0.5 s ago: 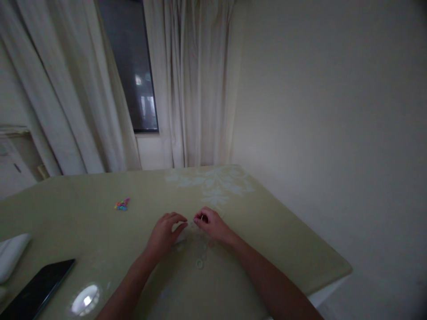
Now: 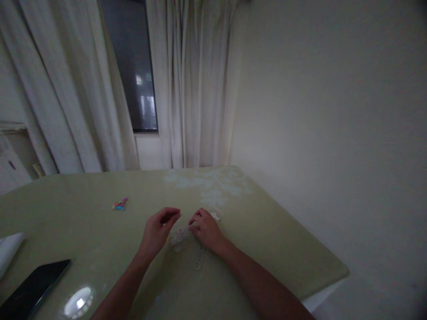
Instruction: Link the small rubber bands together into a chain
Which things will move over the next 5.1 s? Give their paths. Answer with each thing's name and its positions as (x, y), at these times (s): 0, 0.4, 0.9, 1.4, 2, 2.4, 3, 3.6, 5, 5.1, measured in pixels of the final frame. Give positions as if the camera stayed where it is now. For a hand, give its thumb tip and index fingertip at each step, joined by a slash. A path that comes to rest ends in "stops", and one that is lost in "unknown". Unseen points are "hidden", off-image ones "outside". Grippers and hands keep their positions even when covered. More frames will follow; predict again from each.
bunch of light blue rubber bands: (179, 212) (177, 210) (187, 217) (184, 218) (178, 222) (186, 217) (183, 215) (184, 220) stops
left hand: (179, 214)/(179, 214) (178, 212)/(177, 210) (188, 220)/(187, 217) (185, 220)/(185, 220) (177, 223)/(181, 224) (185, 220)/(186, 217) (185, 218)/(185, 213) (185, 219)/(182, 219) (187, 221)/(186, 219) (185, 220)/(185, 217)
right hand: (190, 227)/(189, 224) (192, 225)/(191, 225) (190, 215)/(191, 220) (190, 216)/(191, 220) (194, 213)/(194, 216) (189, 216)/(190, 219) (190, 224)/(191, 225) (198, 243)/(196, 242) (202, 247)/(199, 246) (203, 248)/(200, 248)

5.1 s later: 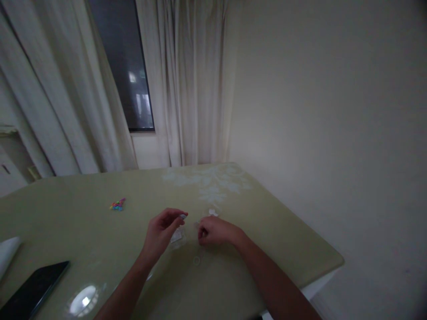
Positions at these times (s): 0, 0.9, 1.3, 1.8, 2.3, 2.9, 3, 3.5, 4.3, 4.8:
bunch of light blue rubber bands: (183, 217) (186, 220) (180, 215) (186, 224) (188, 225) (181, 219) (178, 213) (176, 213) (176, 213) (167, 225)
left hand: (183, 218)/(183, 215) (187, 221)/(187, 219) (182, 215)/(179, 215) (187, 222)/(187, 221) (190, 225)/(191, 222) (185, 218)/(185, 216) (180, 215)/(180, 211) (178, 213)/(178, 210) (179, 214)/(177, 212) (167, 224)/(171, 226)
right hand: (202, 244)/(199, 245) (193, 217)/(193, 218) (211, 223)/(209, 222) (200, 223)/(200, 222) (190, 226)/(194, 227) (193, 212)/(194, 215) (197, 212)/(197, 213) (201, 222)/(199, 221) (200, 225)/(199, 226) (200, 227)/(200, 226)

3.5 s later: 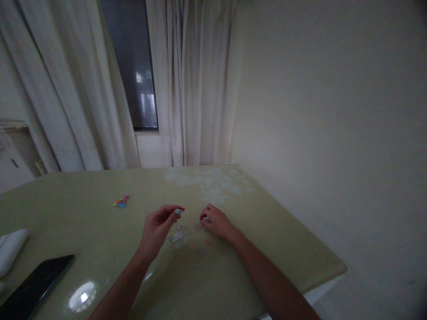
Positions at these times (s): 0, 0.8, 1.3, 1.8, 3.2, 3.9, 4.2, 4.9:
bunch of light blue rubber bands: (178, 212) (178, 211) (169, 224) (171, 228) (180, 219) (178, 213) (177, 213) (188, 223)
left hand: (181, 212)/(181, 209) (182, 212)/(180, 210) (169, 222)/(172, 225) (166, 229)/(173, 230) (179, 219)/(182, 218) (180, 213)/(181, 206) (177, 213)/(179, 209) (187, 223)/(190, 223)
right hand: (202, 222)/(200, 221) (201, 225)/(200, 226) (201, 227)/(201, 226) (201, 227)/(200, 227) (203, 219)/(200, 218) (201, 222)/(202, 222) (201, 222)/(201, 223) (191, 219)/(192, 219)

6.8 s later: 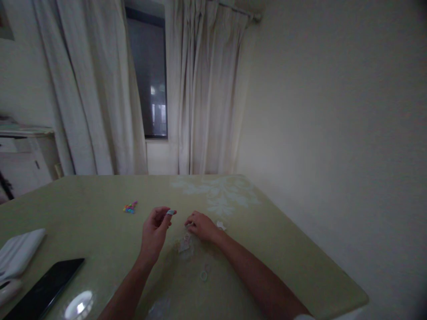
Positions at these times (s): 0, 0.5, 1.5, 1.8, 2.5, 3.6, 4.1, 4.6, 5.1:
bunch of light blue rubber bands: (171, 212) (191, 229) (190, 227) (180, 233) (182, 247) (183, 250) stops
pale green rubber band: (204, 276) (204, 276) (204, 276) (204, 276) (204, 276) (201, 275) (197, 234) (182, 244) hidden
left hand: (173, 211)/(170, 210) (190, 228)/(193, 225) (191, 227)/(191, 225) (180, 233)/(184, 234) (177, 245)/(180, 251) (180, 233)/(185, 238) (193, 237)/(197, 233) (179, 243)/(180, 250) (176, 247)/(179, 252)
right hand: (189, 228)/(185, 227) (197, 221)/(197, 223) (193, 225)/(193, 228) (195, 223)/(196, 224) (209, 235)/(208, 236) (199, 279)/(197, 277) (195, 240)/(195, 235) (211, 239)/(209, 238) (202, 231)/(202, 230)

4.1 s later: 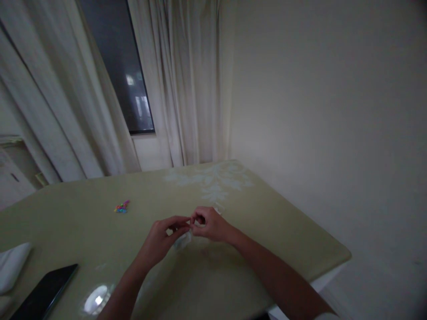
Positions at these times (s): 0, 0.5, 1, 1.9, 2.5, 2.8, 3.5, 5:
pale green rubber band: (190, 224) (177, 235) hidden hidden hidden hidden hidden hidden
pink rubber band: (198, 227) (198, 227) (197, 223) (197, 229) (198, 217) (198, 215) (194, 218) (185, 217)
left hand: (188, 227)/(192, 222) (176, 234)/(178, 240) (174, 238)/(177, 242) (172, 238)/(178, 242) (204, 247)/(206, 250) (199, 235)/(204, 239) (189, 220)/(193, 215) (186, 217)/(183, 218)
right hand: (190, 229)/(190, 225) (208, 226)/(206, 225) (198, 219)/(198, 219) (199, 228)/(199, 228) (196, 217)/(199, 217) (197, 214)/(200, 215) (191, 218)/(192, 221) (200, 231)/(199, 230)

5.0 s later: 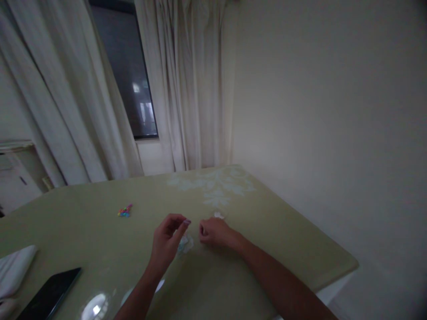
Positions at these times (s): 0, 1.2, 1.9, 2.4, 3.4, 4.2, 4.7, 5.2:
pink rubber band: (187, 222) (192, 229) (190, 227) (188, 227) (193, 231) (187, 227) stops
orange-pink rubber band: hidden hidden (209, 245) (205, 249) (196, 226) (189, 226) stops
left hand: (188, 222)/(185, 223) (194, 228)/(194, 227) (191, 225)/(187, 227) (189, 226)/(187, 227) (194, 229)/(193, 228) (189, 225)/(185, 226) stops
right hand: (201, 237)/(200, 236) (191, 226)/(193, 227) (213, 244)/(209, 244) (207, 251)/(206, 248) (194, 227)/(197, 229) (191, 227)/(192, 224) stops

